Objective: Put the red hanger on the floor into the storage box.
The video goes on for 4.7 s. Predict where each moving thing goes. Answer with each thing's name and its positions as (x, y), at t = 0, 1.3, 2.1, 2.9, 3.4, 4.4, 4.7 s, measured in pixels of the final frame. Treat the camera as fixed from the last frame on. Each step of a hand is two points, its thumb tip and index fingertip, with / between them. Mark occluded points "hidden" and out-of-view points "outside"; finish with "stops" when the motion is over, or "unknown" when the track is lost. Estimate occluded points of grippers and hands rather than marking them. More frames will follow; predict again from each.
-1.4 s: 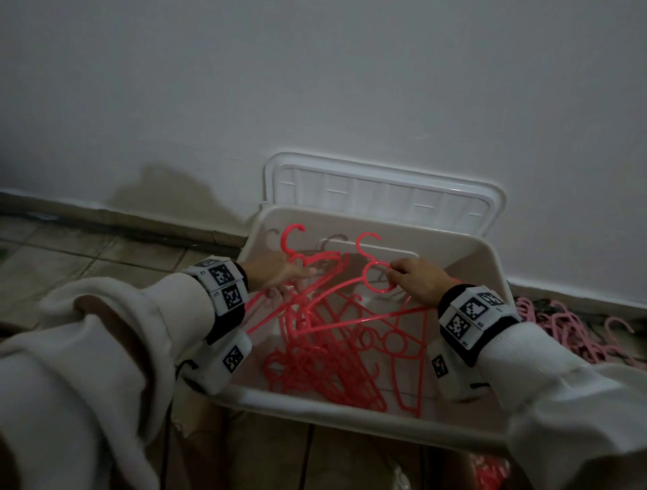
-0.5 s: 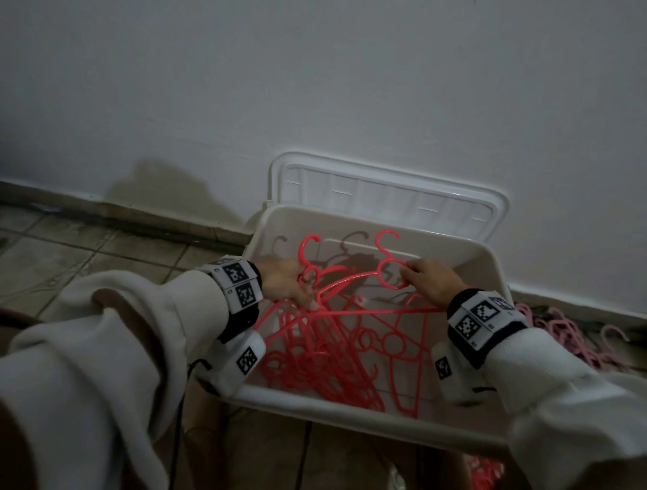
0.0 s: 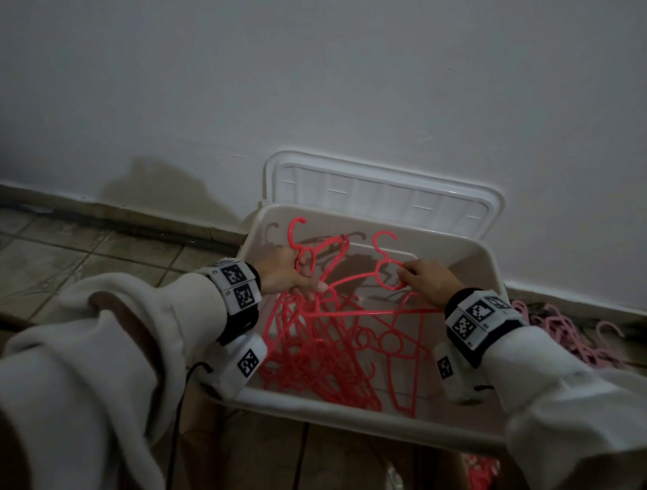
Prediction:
bunch of red hangers: (305, 271) (316, 266) (322, 250) (343, 256) (355, 261) (320, 247) (313, 251)
red plastic hanger: hidden (341, 319) (358, 309) (363, 285) (396, 272) (397, 298) (386, 286)
left hand: (321, 291)/(301, 267) (313, 264)/(317, 240) (314, 238)/(309, 234) (331, 241)/(329, 256) (346, 251)/(333, 261) (331, 237)/(319, 244) (318, 238)/(307, 240)
right hand: (396, 267)/(398, 282) (344, 314)/(346, 297) (362, 274)/(356, 268) (387, 261)/(386, 264) (413, 266)/(389, 256) (405, 257)/(400, 256) (426, 242)/(437, 240)

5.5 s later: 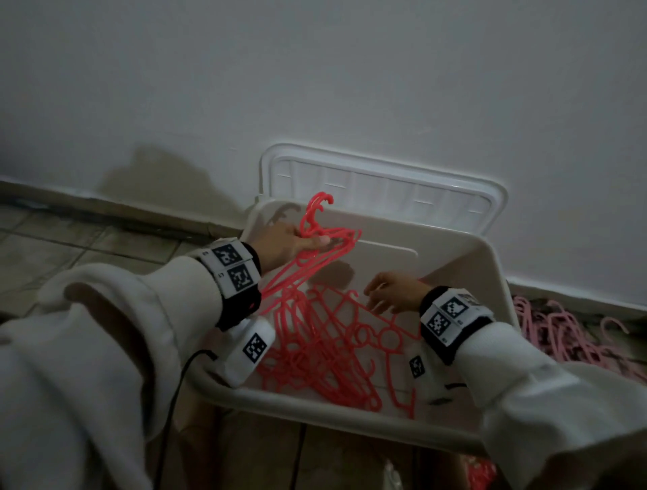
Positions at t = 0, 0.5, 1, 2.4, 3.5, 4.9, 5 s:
bunch of red hangers: (308, 255) (321, 265) (338, 266) (328, 259) (340, 271) (330, 266) (332, 267)
red plastic hanger: (364, 327) (366, 325) (372, 323) (372, 279) hidden hidden hidden
red plastic hanger: (399, 343) (399, 343) (399, 343) (399, 343) (404, 341) (420, 313) (419, 312)
left hand: (340, 242)/(331, 246) (334, 257)/(332, 252) (354, 257)/(353, 256) (357, 256)/(344, 267) (349, 261)/(346, 267) (340, 256)/(339, 263) (340, 253)/(340, 261)
right hand: (370, 294)/(363, 296) (378, 330)/(376, 303) (380, 321)/(377, 319) (362, 299)/(349, 295) (402, 318)/(385, 308) (415, 304)/(416, 309) (415, 303)/(421, 312)

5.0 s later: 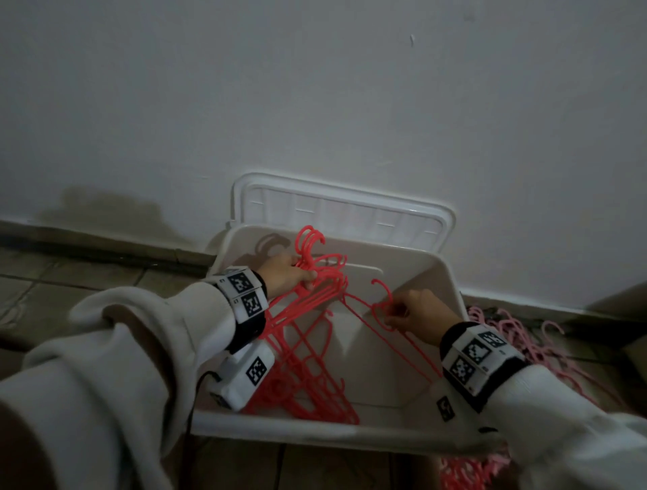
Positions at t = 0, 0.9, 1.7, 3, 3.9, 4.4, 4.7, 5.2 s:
bunch of red hangers: (305, 288) (308, 299) (292, 304) (306, 310) (307, 314) stops
red plastic hanger: (387, 325) (325, 293) hidden hidden hidden hidden hidden hidden
red plastic hanger: hidden hidden (314, 361) (369, 332) (353, 326) (343, 339) (367, 316) (353, 307)
left hand: (313, 274)/(313, 281) (323, 313)/(329, 292) (281, 308)/(292, 305) (311, 296)/(307, 304) (313, 302)/(310, 310) (314, 299)/(310, 306) (311, 308)/(317, 308) (311, 311)/(317, 307)
right hand: (384, 317)/(389, 325) (330, 294)/(328, 296) (310, 357)/(307, 345) (357, 327)/(350, 330) (342, 338)/(334, 360) (355, 343)/(346, 344) (360, 320)/(359, 315) (349, 301)/(347, 296)

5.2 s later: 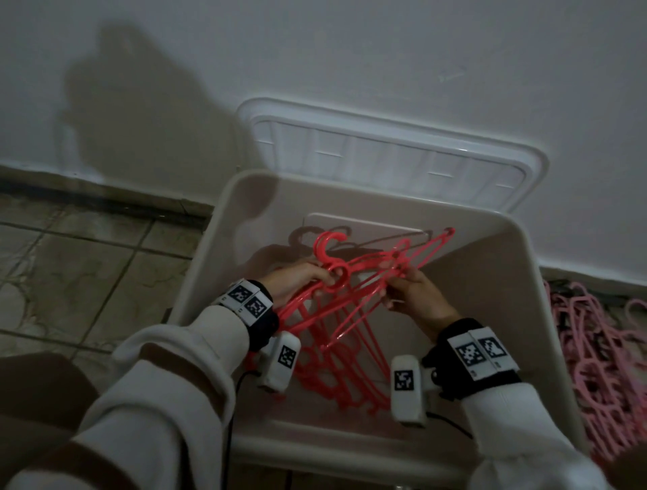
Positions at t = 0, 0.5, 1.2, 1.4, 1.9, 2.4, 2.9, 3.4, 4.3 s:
bunch of red hangers: (334, 286) (330, 285) (322, 285) (324, 286) (330, 284) (329, 282) (328, 280) (331, 268) (332, 267)
red plastic hanger: (387, 283) (417, 288) (408, 303) (412, 314) (353, 294) hidden hidden hidden hidden
red plastic hanger: hidden hidden hidden hidden hidden hidden (347, 342) (372, 328) (376, 326)
left hand: (334, 284)/(341, 279) (333, 283)/(340, 280) (327, 274)/(329, 278) (325, 276)/(330, 278) (341, 297)/(345, 290) (340, 283)/(339, 274) (339, 281)/(331, 280) (333, 266)/(335, 261) (336, 260)/(337, 256)
right hand: (382, 275)/(381, 269) (409, 296)/(405, 283) (403, 306)/(396, 301) (403, 317)/(401, 319) (346, 296)/(348, 298) (371, 302)/(371, 299) (358, 325)/(355, 324) (377, 301)/(371, 315) (363, 322)/(383, 314)

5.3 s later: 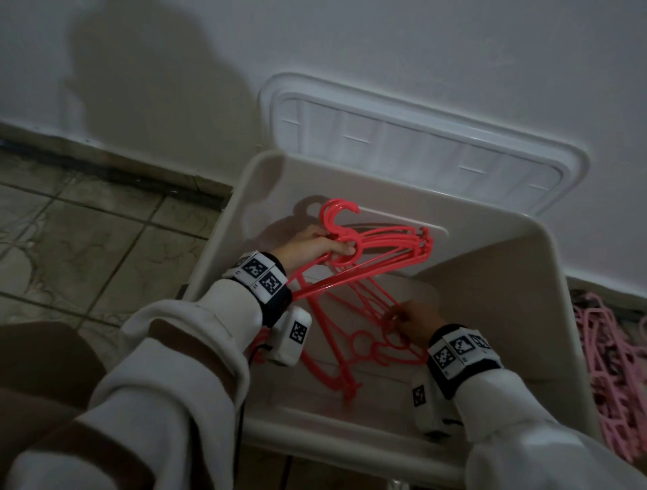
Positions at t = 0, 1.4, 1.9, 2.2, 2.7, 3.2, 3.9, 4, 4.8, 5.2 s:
bunch of red hangers: (349, 258) (347, 253) (348, 251) (345, 250) (327, 260) (345, 253) (343, 255) (343, 255) (337, 265) (327, 276)
red plastic hanger: (389, 318) (418, 306) (414, 306) (433, 297) (419, 276) (348, 270) (364, 274) (362, 272) (356, 286) hidden
left hand: (354, 250)/(356, 246) (346, 246)/(346, 241) (347, 238)/(345, 236) (343, 234)/(334, 238) (337, 244)/(318, 252) (350, 263)/(360, 264) (346, 253)/(348, 258) (347, 252)/(347, 255) (336, 293)/(359, 269) (317, 288)/(330, 274)
right hand: (392, 325)/(383, 324) (414, 313)/(419, 311) (393, 297)/(382, 290) (419, 286)/(417, 274) (390, 308)/(414, 261) (350, 291)/(343, 238) (359, 306)/(360, 244) (361, 305)/(357, 249) (362, 306)/(342, 271) (406, 316)/(400, 306)

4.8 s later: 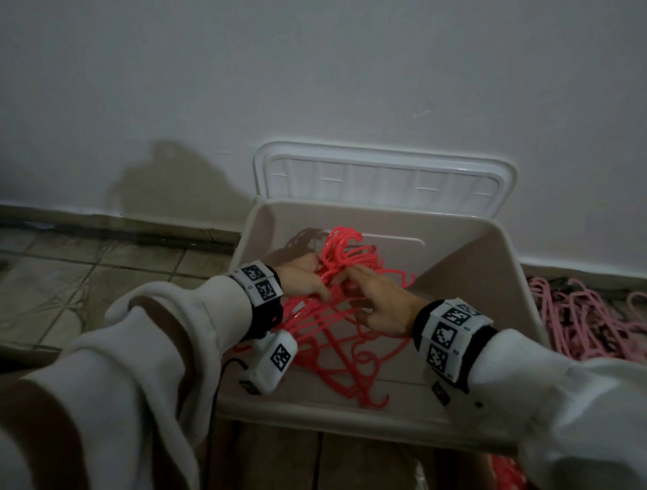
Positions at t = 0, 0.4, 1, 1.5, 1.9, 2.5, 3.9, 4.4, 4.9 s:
small bunch of red hangers: (369, 335) (369, 335) (366, 344) (370, 331) (369, 329) (364, 340) (438, 278) (368, 273) (368, 277)
left hand: (331, 301)/(346, 279) (315, 299)/(324, 287) (311, 285)/(320, 272) (312, 286)/(320, 274) (322, 281)/(332, 272) (311, 285)/(324, 271) (323, 285)/(325, 281) (331, 271)/(343, 271) (350, 294)/(362, 280)
right hand: (353, 308)/(333, 283) (398, 317)/(392, 310) (365, 337)/(358, 324) (376, 316)/(379, 317) (383, 306)/(384, 302) (374, 323)/(377, 315) (435, 270)/(429, 274) (374, 300)/(369, 302) (361, 312)/(361, 314)

